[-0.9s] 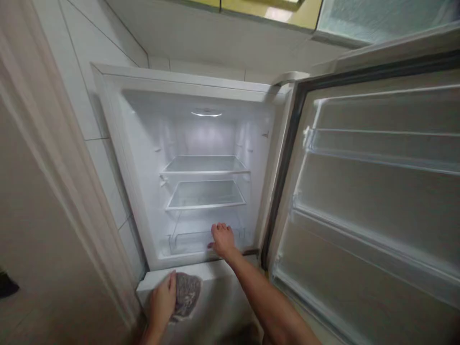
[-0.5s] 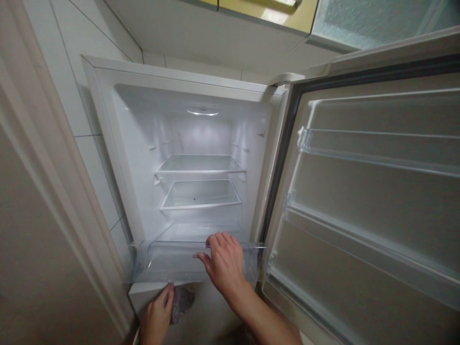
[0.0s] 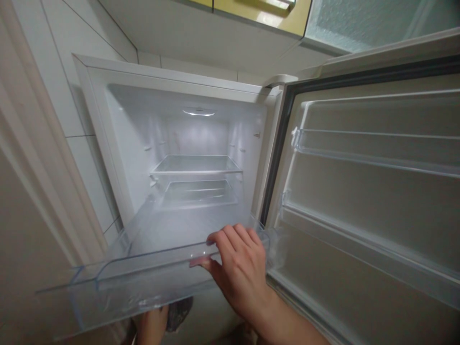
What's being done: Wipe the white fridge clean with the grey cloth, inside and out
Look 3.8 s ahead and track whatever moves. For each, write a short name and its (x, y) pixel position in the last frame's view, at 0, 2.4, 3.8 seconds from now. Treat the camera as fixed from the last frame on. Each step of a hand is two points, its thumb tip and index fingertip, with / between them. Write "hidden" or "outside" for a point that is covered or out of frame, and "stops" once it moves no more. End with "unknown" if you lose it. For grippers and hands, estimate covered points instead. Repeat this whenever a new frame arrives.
grey patterned cloth: (179, 312) (213, 292) (203, 288)
clear plastic fridge drawer: (169, 257) (199, 198) (199, 198)
left hand: (169, 293)/(170, 291) (187, 278)/(196, 274) unknown
right hand: (190, 256)/(211, 247) (222, 269)/(231, 248) (207, 331)/(194, 307)

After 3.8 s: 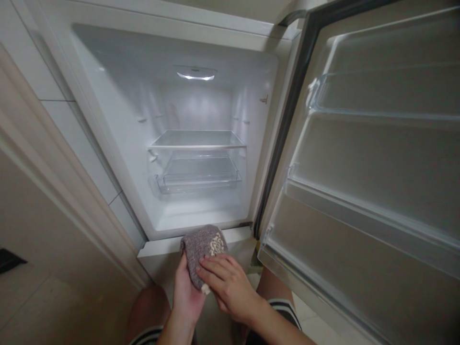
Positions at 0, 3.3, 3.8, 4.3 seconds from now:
grey patterned cloth: (204, 254) outside (269, 284) (253, 275)
white fridge door: (367, 163) hidden (154, 151) (165, 120)
right hand: (207, 288)/(195, 269) outside (309, 253)/(291, 249) (276, 242)/(264, 242)

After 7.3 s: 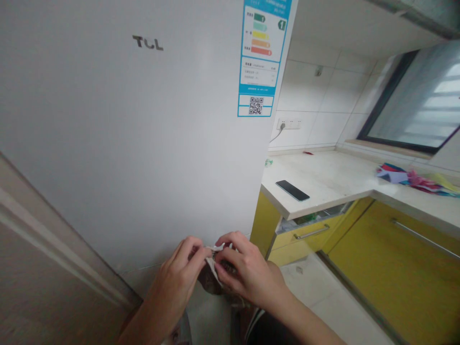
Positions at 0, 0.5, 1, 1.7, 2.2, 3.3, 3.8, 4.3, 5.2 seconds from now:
grey patterned cloth: (214, 275) (213, 301) (213, 295) (207, 299) (217, 303) (219, 303) (216, 305) (212, 305) (204, 285)
left hand: (199, 256)/(211, 257) (203, 261)/(217, 263) (197, 259)/(213, 259) (188, 267)/(203, 272) (201, 265)/(206, 272) (211, 269)/(218, 262) (200, 274)/(211, 281) (198, 269)/(207, 276) (204, 260)/(202, 269)
right hand: (217, 264)/(218, 265) (216, 261)/(213, 264) (213, 268)/(210, 266) (213, 265)/(211, 268) (214, 268)/(210, 268) (217, 268)/(212, 269) (215, 270)/(214, 272) (212, 273)/(209, 273) (188, 320)/(199, 246)

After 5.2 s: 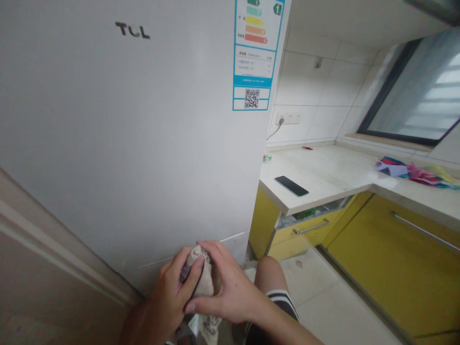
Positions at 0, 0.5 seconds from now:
grey patterned cloth: (201, 283) (186, 285)
left hand: (202, 258)/(200, 267) (180, 263)/(181, 257)
right hand: (186, 318)/(197, 243) (194, 287)/(203, 252)

